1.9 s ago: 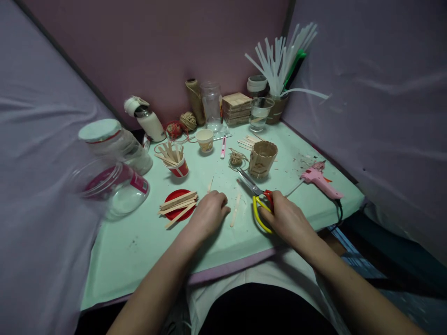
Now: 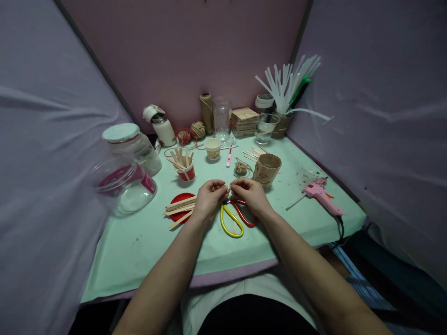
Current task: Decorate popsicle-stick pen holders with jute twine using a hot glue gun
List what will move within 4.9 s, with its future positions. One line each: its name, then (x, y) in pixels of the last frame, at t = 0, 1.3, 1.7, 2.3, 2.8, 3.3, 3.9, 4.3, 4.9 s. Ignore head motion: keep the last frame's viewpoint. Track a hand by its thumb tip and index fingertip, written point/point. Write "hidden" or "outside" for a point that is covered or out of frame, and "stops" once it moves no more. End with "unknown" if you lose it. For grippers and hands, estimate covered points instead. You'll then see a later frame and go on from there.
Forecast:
small wooden decoration piece: (229, 187) (232, 187) (232, 187) (233, 187) (233, 186) (234, 186) (235, 188) (234, 189) (250, 192)
left hand: (232, 185)/(224, 183) (234, 186)/(225, 182) (234, 187)/(225, 182) (237, 188)/(223, 180) (238, 188)/(235, 189) (238, 187)/(234, 190) (239, 186)/(234, 192) (240, 190)/(235, 194) (252, 193)/(247, 191)
right hand: (231, 185)/(231, 186) (231, 186)/(233, 188) (232, 185)/(233, 188) (233, 186)/(233, 188) (234, 183)/(233, 186) (234, 184)/(234, 187) (237, 181)/(233, 186) (234, 187)/(235, 189) (250, 191)/(250, 195)

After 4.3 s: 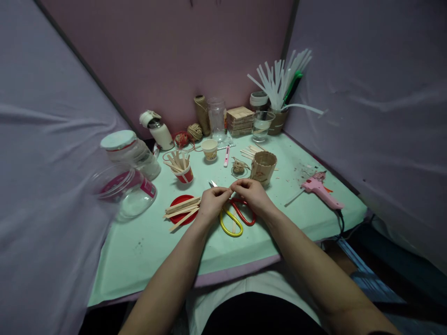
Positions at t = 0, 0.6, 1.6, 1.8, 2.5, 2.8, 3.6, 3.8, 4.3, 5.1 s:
pink hot glue gun: (318, 190) (318, 190) (318, 187) (319, 187) (292, 202) stops
small wooden decoration piece: (231, 189) (247, 191) (254, 192) (250, 190) (250, 187) stops
left hand: (236, 189)/(233, 194) (249, 192)/(244, 190) (260, 187)/(252, 188) (255, 185)/(247, 184) stops
right hand: (231, 186)/(231, 189) (247, 189)/(247, 194) (315, 193)/(326, 188) (315, 189)/(321, 187) (297, 209)/(282, 215) (297, 209)/(283, 218) (295, 209)/(282, 218) (296, 209)/(283, 219) (295, 209)/(284, 220) (295, 209)/(287, 222)

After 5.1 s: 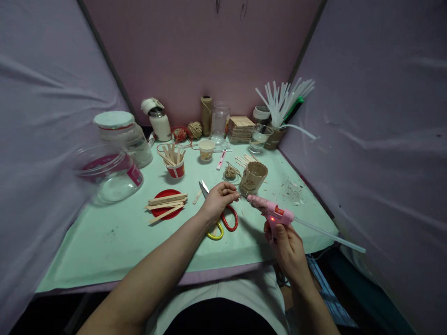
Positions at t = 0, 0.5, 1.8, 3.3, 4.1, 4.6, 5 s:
pink hot glue gun: (273, 213) (274, 213) (272, 215) (305, 213) stops
right hand: (276, 221)/(267, 232) (276, 223)/(267, 233) (273, 224)/(265, 235) (242, 204)/(243, 206) (241, 196)/(242, 197) stops

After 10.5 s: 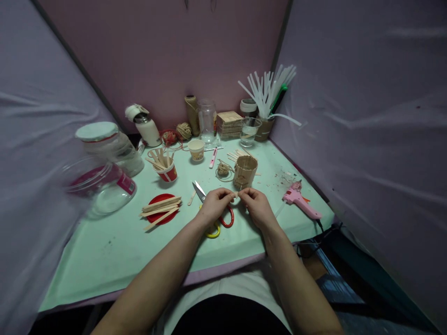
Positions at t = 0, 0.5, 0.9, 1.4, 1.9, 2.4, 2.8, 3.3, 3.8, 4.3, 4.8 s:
round popsicle-stick pen holder: (245, 172) (245, 172) (245, 172) (245, 172) (245, 172) (245, 172) (244, 172) (242, 186) (243, 193) (240, 190) (231, 185)
small wooden decoration piece: (236, 195) (235, 194) (249, 188) (258, 184) (249, 202) (261, 190) (262, 183) (249, 190) (247, 193) (246, 193) (235, 186)
left hand: (238, 193)/(234, 198) (236, 193)/(234, 197) (237, 191)/(226, 171) (240, 187)/(232, 167) (250, 195)/(245, 206) (250, 191)/(237, 160) (252, 184)/(240, 168) (247, 197)/(241, 182) (243, 191)/(244, 185) (243, 188)/(241, 182) (233, 182)/(231, 180)
right hand: (237, 192)/(239, 197) (236, 193)/(238, 198) (251, 186)/(250, 192) (261, 182)/(259, 188) (255, 206)/(248, 205) (266, 192)/(262, 191) (267, 184)/(263, 183) (259, 195)/(250, 195) (260, 200)/(250, 201) (259, 201)/(246, 202) (244, 190)/(234, 186)

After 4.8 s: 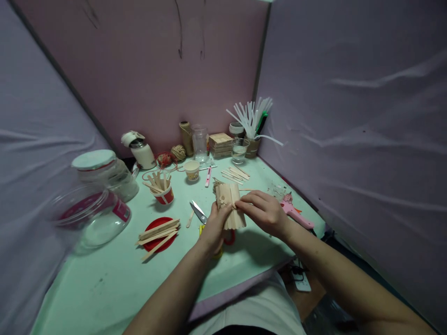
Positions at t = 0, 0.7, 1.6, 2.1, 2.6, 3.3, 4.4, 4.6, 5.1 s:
small wooden decoration piece: (234, 205) (236, 201) (233, 202) (235, 202) (235, 202) (235, 203) (267, 172) (239, 202) (234, 211)
right hand: (243, 208)/(233, 205) (236, 198)/(238, 203) (235, 199)/(236, 203) (235, 199)/(236, 203) (235, 199)/(236, 203) (236, 197)/(237, 200) (265, 174)/(266, 177) (245, 204)/(241, 204) (241, 213)/(236, 215)

